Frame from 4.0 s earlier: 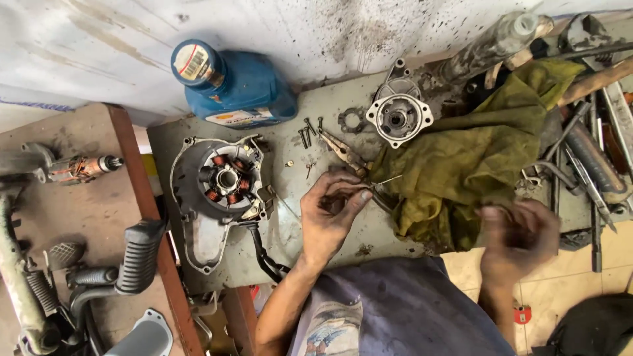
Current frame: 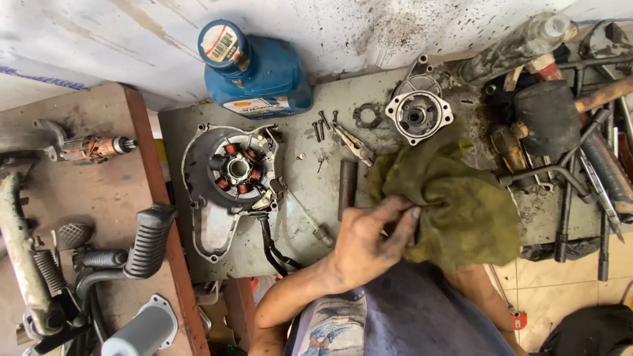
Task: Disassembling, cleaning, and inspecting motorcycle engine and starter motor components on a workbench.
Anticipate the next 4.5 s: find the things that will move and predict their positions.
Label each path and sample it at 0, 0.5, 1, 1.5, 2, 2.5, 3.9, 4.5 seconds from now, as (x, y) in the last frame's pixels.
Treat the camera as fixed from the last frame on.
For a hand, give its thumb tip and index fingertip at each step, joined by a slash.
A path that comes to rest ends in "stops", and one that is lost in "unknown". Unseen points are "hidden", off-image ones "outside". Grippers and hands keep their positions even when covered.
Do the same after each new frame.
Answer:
olive green rag: (450, 206) (513, 169) (548, 148) (538, 158) stops
ring-shaped brush holder plate: (367, 116) (367, 116) (367, 116) (367, 116) (367, 116) (367, 116) hidden (352, 216)
left hand: (416, 216)/(415, 212) (394, 230)/(400, 228) (366, 197)/(370, 200) (359, 199)/(366, 199) (388, 245)/(387, 240) (337, 197)/(333, 199) (356, 212)/(350, 160) (339, 240)/(345, 192)

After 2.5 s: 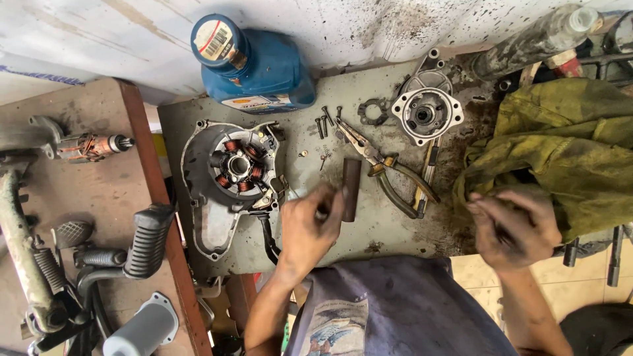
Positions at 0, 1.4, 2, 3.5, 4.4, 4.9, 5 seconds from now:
ring-shaped brush holder plate: (373, 112) hidden (358, 220) (252, 214) (296, 221) (339, 218) (340, 218)
thin brass terminal strip: hidden hidden (379, 190) (342, 238) (342, 238) hidden hidden
dark brown metal tube: (350, 189) (350, 189) (350, 189) (321, 207) (307, 197) stops
left hand: (341, 197)/(337, 199) (363, 216)/(358, 163) (344, 244)/(352, 195) (283, 225)/(242, 204) (321, 228)/(294, 190) (335, 248)/(340, 200) (337, 244)/(342, 195)
right hand: (470, 208)/(475, 204) (420, 209)/(415, 200) (389, 232)/(404, 200) (345, 167)/(318, 154) (342, 202)/(335, 190) (361, 229)/(363, 219) (361, 222)/(360, 214)

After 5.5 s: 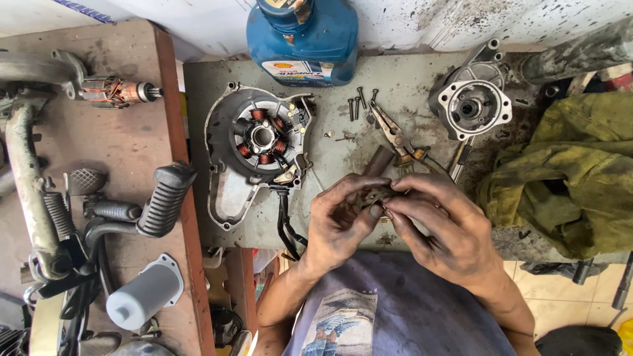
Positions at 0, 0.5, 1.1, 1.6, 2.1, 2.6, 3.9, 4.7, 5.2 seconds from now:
ring-shaped brush holder plate: (374, 198) (383, 199) (380, 217) (375, 214) (382, 214) (379, 213) (382, 214) (381, 208) (390, 202)
small coil spring: hidden (391, 205) (387, 211) (385, 216) hidden hidden (390, 219) hidden hidden
left hand: (378, 209)/(382, 181) (379, 209)/(384, 186) (379, 228)/(382, 212) (374, 221)/(370, 206) (388, 223)/(380, 197) (381, 230)/(380, 204) (384, 226)/(385, 211) (389, 214)/(387, 200) (394, 208)/(394, 196)
right hand: (392, 216)/(390, 198) (403, 210)/(413, 189) (397, 231)/(399, 205) (395, 223)/(394, 195) (406, 210)/(411, 188) (403, 208)/(406, 183) (408, 225)/(414, 199) (403, 214)/(413, 198) (410, 211)/(416, 193)

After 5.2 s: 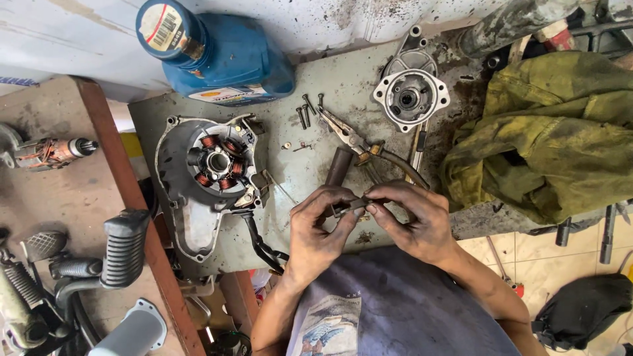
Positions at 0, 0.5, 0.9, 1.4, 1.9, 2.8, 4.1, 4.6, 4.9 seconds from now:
olive green rag: (547, 136) (547, 136) (547, 136) (547, 136) (547, 136) (534, 152) (454, 154) stops
ring-shaped brush holder plate: (350, 206) (350, 207) (351, 205) (343, 196) (341, 182) (361, 187) (405, 191) (416, 192) (407, 191)
left hand: (355, 211)/(352, 198) (354, 212)/(352, 195) (355, 217)/(341, 189) (350, 204)/(333, 182) (316, 186)/(323, 173) (366, 216)/(340, 171) (404, 224)/(397, 170) (401, 223)/(406, 189) (395, 210)/(394, 196)
right hand: (372, 210)/(373, 192) (372, 211)/(374, 191) (375, 207)/(374, 187) (367, 210)/(364, 194) (373, 215)/(356, 201) (596, 217)/(607, 202) (416, 205)/(432, 206) (426, 191)/(441, 162) (414, 207)/(434, 174)

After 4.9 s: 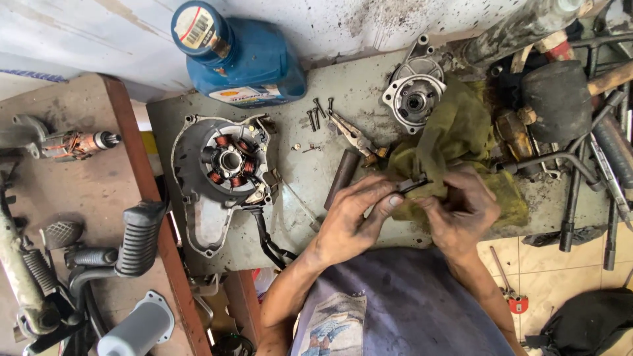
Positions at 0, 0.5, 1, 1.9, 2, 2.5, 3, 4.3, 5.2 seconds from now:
olive green rag: (457, 153) (464, 158) (451, 163) (456, 159) (444, 162) (441, 168) (454, 175) (487, 162) (443, 173)
ring-shaped brush holder plate: (412, 185) (393, 177) (409, 187) (393, 195) (393, 196) (390, 198) (377, 200) (403, 194) (399, 195)
left hand: (400, 203)/(399, 189) (383, 197)/(391, 177) (399, 212)/(400, 189) (371, 203)/(385, 187) (373, 210)/(388, 188) (367, 225)/(392, 195) (356, 203)/(369, 194) (384, 222)/(398, 203) (404, 219)/(389, 172)
right hand: (419, 200)/(439, 170) (512, 177)/(505, 152) (435, 188)/(431, 188) (485, 185)/(485, 177) (434, 206)/(454, 176) (414, 198)/(416, 180) (457, 196)/(473, 175) (542, 180)/(532, 150) (416, 208)/(425, 171)

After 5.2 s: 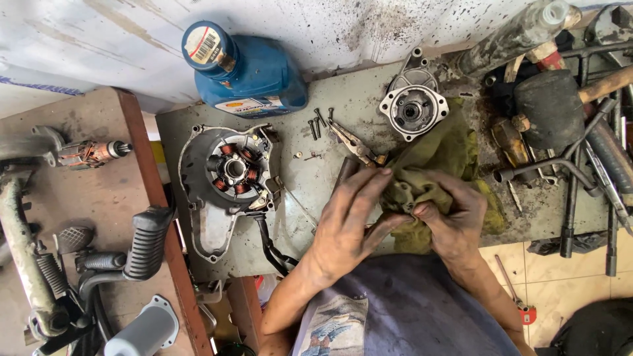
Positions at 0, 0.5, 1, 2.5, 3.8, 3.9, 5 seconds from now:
olive green rag: (435, 173) (466, 179) (438, 168) (553, 122) stops
ring-shaped brush holder plate: (398, 198) (377, 201) (392, 214) (380, 205) (416, 102) stops
left hand: (402, 220)/(386, 175) (376, 230)/(359, 184) (392, 230)/(391, 197) (374, 220)/(379, 210) (405, 129)/(395, 72) (409, 128)/(394, 72) (398, 108)/(405, 84)
right hand: (414, 210)/(423, 174) (508, 200)/(513, 179) (398, 244)/(414, 210) (611, 166)/(624, 156) (429, 118)/(425, 82) (433, 113)/(427, 74) (423, 122)/(453, 73)

